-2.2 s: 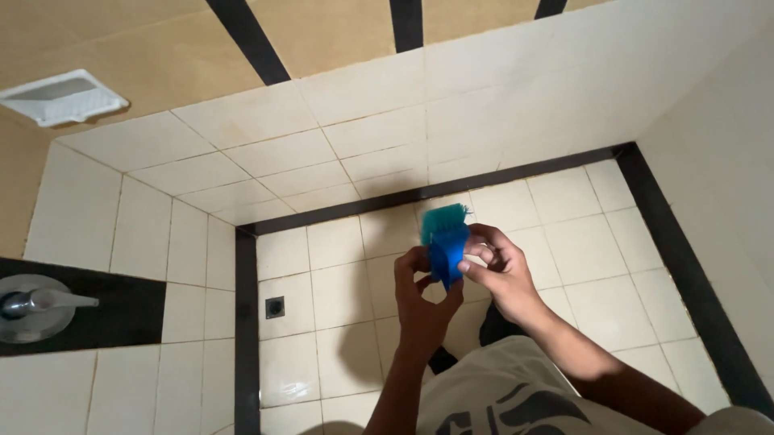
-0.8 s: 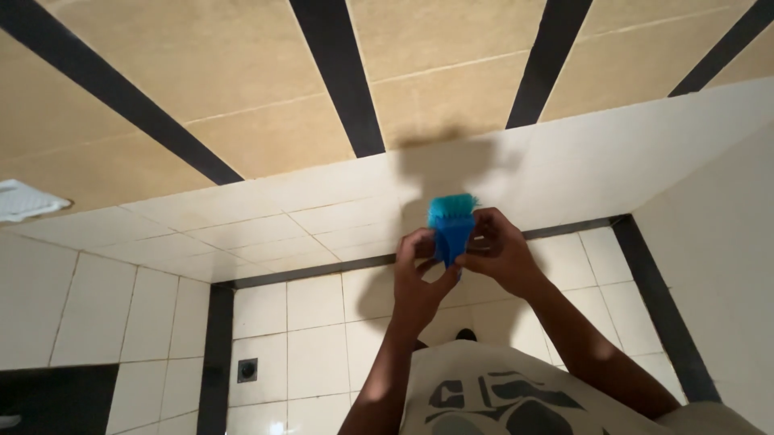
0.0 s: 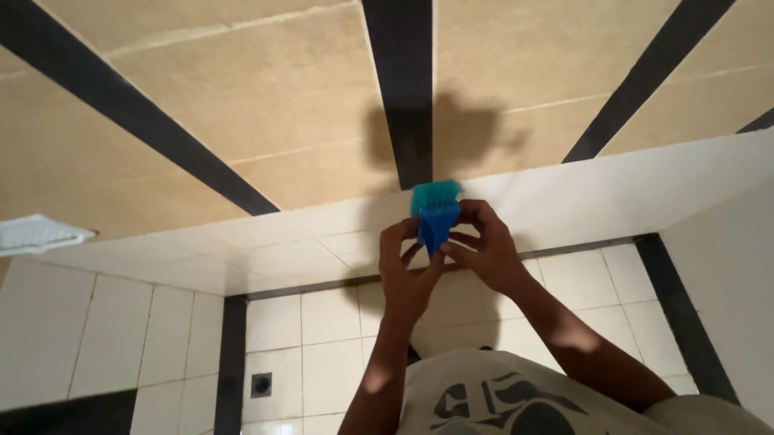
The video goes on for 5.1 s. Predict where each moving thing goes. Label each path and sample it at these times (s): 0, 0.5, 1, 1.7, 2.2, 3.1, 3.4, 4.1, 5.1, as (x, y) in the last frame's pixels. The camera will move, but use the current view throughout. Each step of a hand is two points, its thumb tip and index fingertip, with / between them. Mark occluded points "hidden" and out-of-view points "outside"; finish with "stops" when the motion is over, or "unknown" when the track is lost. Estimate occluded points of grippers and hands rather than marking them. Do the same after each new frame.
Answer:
blue scrub brush with teal bristles: (435, 214) (404, 154) (397, 138) (409, 138) (440, 134) (494, 136) (515, 132) (518, 129) (396, 155)
left hand: (443, 248)/(417, 219) (406, 193)/(385, 156) (394, 176)/(377, 140) (415, 168)/(395, 143) (444, 177)/(417, 141) (489, 178)/(467, 137) (505, 175)/(473, 139) (507, 165)/(492, 139) (386, 187)/(344, 149)
right hand: (446, 247)/(455, 210) (413, 188)/(420, 151) (403, 170)/(410, 132) (417, 170)/(424, 132) (462, 152)/(475, 126) (513, 143)/(532, 123) (542, 140)/(565, 122) (541, 153)/(567, 124) (426, 176)/(446, 138)

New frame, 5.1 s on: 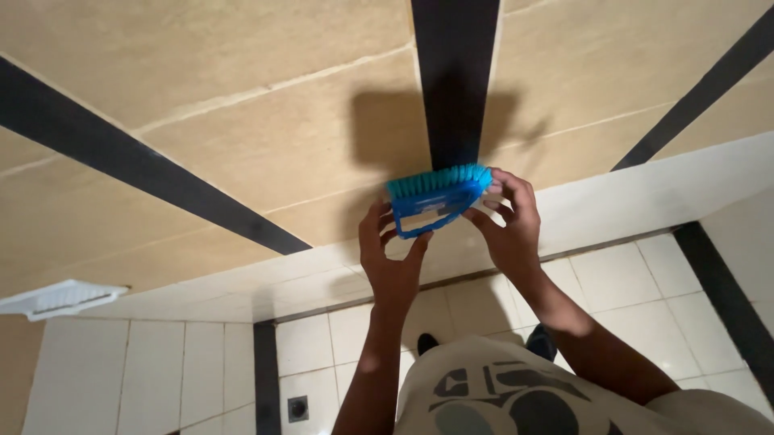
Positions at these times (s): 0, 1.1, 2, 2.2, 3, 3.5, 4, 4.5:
blue scrub brush with teal bristles: (435, 198) (458, 192) (582, 161) (593, 160) (557, 170) (493, 172) (540, 138) (599, 148)
left hand: (429, 233)/(380, 199) (449, 228)/(413, 189) (575, 197)/(551, 156) (587, 197)/(565, 154) (545, 213)/(514, 173) (484, 211)/(432, 181) (522, 186)/(504, 170) (593, 187)/(562, 145)
right hand: (469, 214)/(489, 174) (490, 206)/(517, 168) (607, 179)/(642, 134) (617, 178)/(652, 134) (583, 189)/(620, 132) (533, 192)/(558, 132) (588, 171)/(652, 94) (623, 168)/(660, 116)

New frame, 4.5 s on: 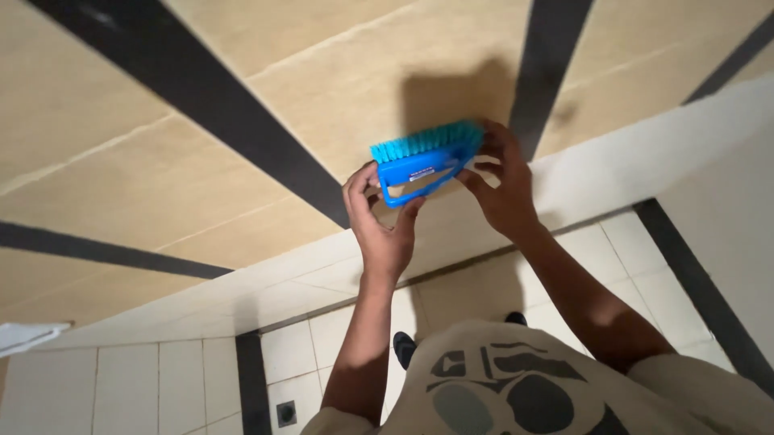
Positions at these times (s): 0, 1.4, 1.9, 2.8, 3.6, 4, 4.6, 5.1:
blue scrub brush with teal bristles: (424, 161) (574, 240) (529, 292) (379, 388) (338, 276) (326, 263) (318, 211) (313, 202)
left hand: (420, 198)/(373, 165) (558, 273)/(541, 236) (520, 331)/(493, 289) outside/(369, 398) (357, 308)/(336, 285) (350, 290)/(323, 276) (339, 245)/(313, 224) (332, 233)/(307, 219)
right hand: (459, 174)/(483, 124) (593, 253)/(618, 216) (541, 311)/(575, 268) (394, 422)/(396, 362) (355, 303)/(348, 264) (349, 290)/(339, 254) (340, 248)/(333, 204) (331, 223)/(327, 190)

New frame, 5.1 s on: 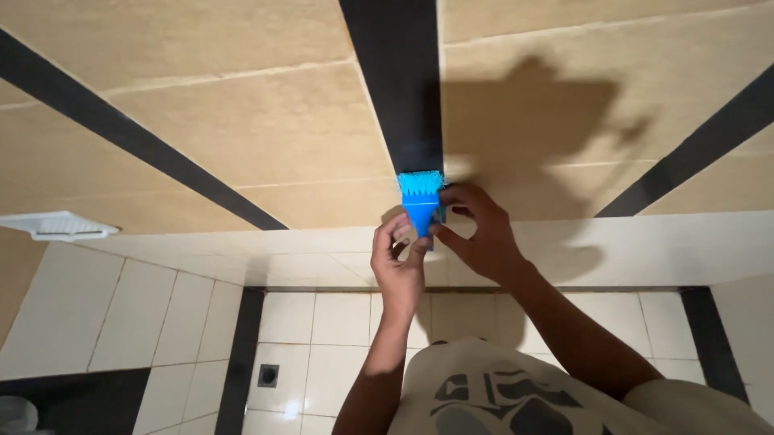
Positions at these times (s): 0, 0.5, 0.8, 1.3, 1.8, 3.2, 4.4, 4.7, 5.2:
blue scrub brush with teal bristles: (421, 201) (418, 202) (415, 201) (388, 199) (398, 197) (409, 204) (304, 209) (262, 214) (234, 220)
left hand: (427, 239)/(408, 217) (421, 242)/(406, 223) (419, 240)/(402, 214) (383, 236)/(368, 208) (394, 233)/(377, 203) (404, 231)/(362, 190) (293, 234)/(255, 213) (254, 238)/(218, 217) (225, 242)/(186, 211)
right hand: (435, 229)/(443, 194) (425, 230)/(436, 198) (424, 232)/(435, 201) (391, 229)/(406, 200) (401, 224)/(416, 197) (422, 240)/(457, 208) (315, 239)/(331, 211) (272, 241)/(287, 213) (244, 245)/(269, 214)

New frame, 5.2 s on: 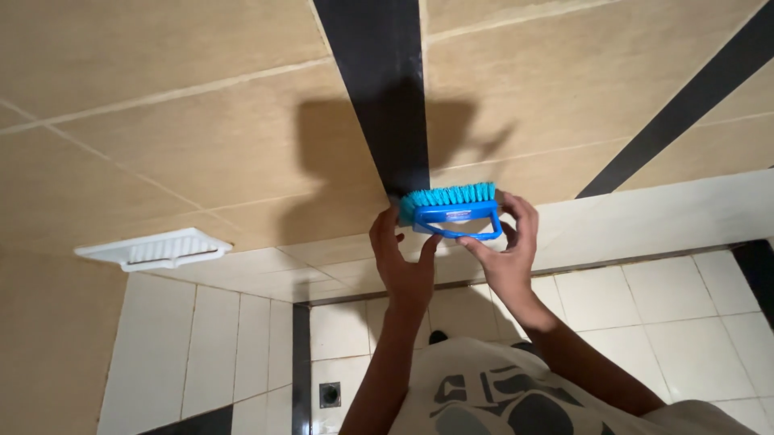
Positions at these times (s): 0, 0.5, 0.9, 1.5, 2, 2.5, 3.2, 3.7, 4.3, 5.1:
blue scrub brush with teal bristles: (451, 210) (466, 201) (505, 194) (666, 180) outside outside outside outside outside (743, 218)
left hand: (437, 238)/(394, 206) (452, 231)/(411, 203) (482, 223)/(452, 197) (635, 209)/(618, 174) outside outside outside (751, 181)/(704, 145) outside/(736, 161) (727, 254)/(683, 218)
right hand: (460, 239)/(503, 196) (475, 235)/(512, 191) (514, 226)/(549, 184) (666, 220)/(718, 185) outside outside outside outside outside (761, 250)/outside

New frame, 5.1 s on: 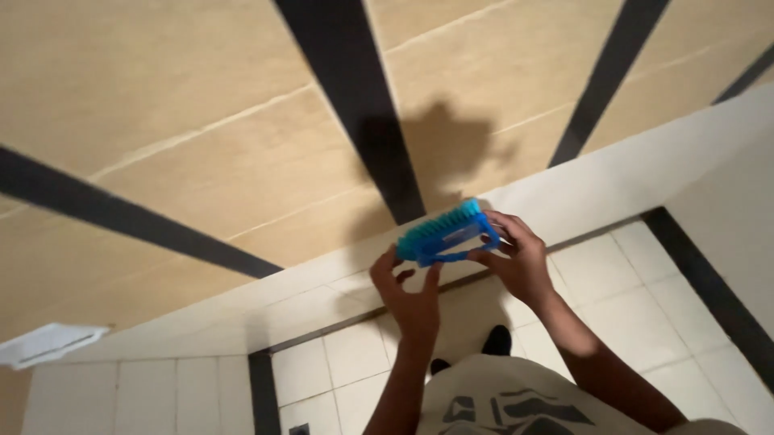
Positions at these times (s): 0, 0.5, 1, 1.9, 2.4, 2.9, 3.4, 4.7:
blue scrub brush with teal bristles: (446, 234) (474, 232) (551, 183) (583, 134) (541, 146) (479, 170) (451, 182) (492, 172)
left hand: (439, 266)/(395, 245) (459, 271)/(424, 247) (542, 228)/(518, 203) (595, 168)/(560, 141) (542, 174)/(516, 154) (477, 201)/(446, 186) (455, 214)/(417, 195) (501, 200)/(500, 181)
right hand: (473, 256)/(481, 215) (501, 252)/(514, 213) (578, 199)/(595, 166) (602, 159)/(619, 119) (561, 176)/(581, 125) (502, 196)/(518, 146) (475, 207)/(488, 158) (521, 196)/(508, 165)

